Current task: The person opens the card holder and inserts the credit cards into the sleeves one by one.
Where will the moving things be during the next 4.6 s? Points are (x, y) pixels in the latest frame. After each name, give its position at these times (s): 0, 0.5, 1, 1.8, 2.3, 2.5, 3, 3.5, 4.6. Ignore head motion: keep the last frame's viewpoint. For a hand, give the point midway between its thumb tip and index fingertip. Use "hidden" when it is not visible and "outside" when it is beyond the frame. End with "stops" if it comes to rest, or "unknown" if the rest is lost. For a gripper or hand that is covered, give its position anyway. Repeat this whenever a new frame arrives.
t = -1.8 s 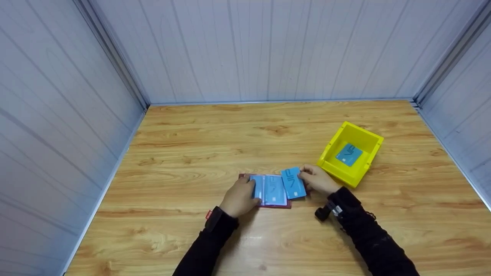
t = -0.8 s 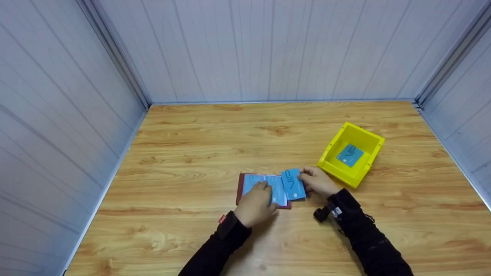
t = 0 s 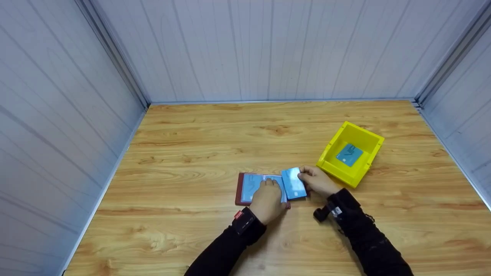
blue VIP card: (294, 183) (295, 182) (295, 183) (292, 182) (275, 188) (272, 188) (269, 186) (264, 187) (256, 188)
left hand: (280, 192) (280, 193) (271, 187) (245, 176) (242, 180) stops
right hand: (295, 175) (297, 174) (297, 174) (294, 174) (278, 180) (275, 180) (272, 179) (268, 180) (261, 180)

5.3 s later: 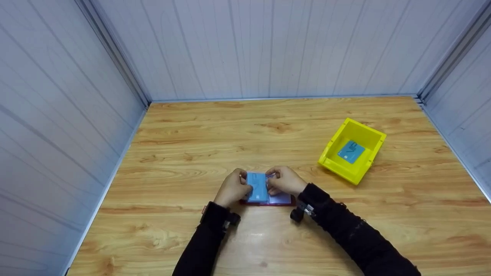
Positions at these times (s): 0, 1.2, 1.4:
left hand: (247, 181) (260, 188) (260, 187)
right hand: (264, 178) (292, 150) (307, 133)

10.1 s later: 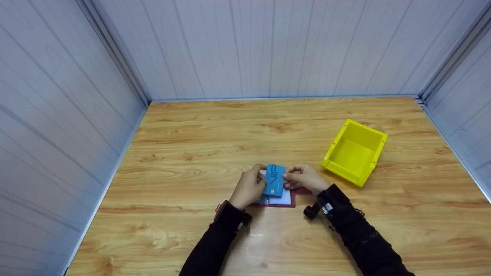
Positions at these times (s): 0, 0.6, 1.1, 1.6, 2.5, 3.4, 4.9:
blue VIP card: (275, 180) (260, 175) (260, 182) (261, 185) (260, 185) (262, 186) (268, 189)
left hand: (263, 172) (249, 166) (250, 170) (251, 174) (251, 175) (252, 176) (257, 180)
right hand: (281, 175) (288, 179) (292, 185) stops

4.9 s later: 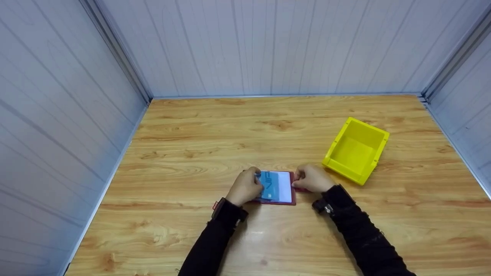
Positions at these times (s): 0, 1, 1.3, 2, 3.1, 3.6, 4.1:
red card holder with clear sleeves: (269, 188) (269, 187) (269, 188) (269, 187) (271, 187) (278, 188) (280, 186)
blue VIP card: (269, 186) (279, 186) (279, 186) (280, 187) (280, 187) (280, 187) hidden
left hand: (258, 177) (264, 184) (264, 182) (250, 175) (254, 170) (270, 175) (279, 184)

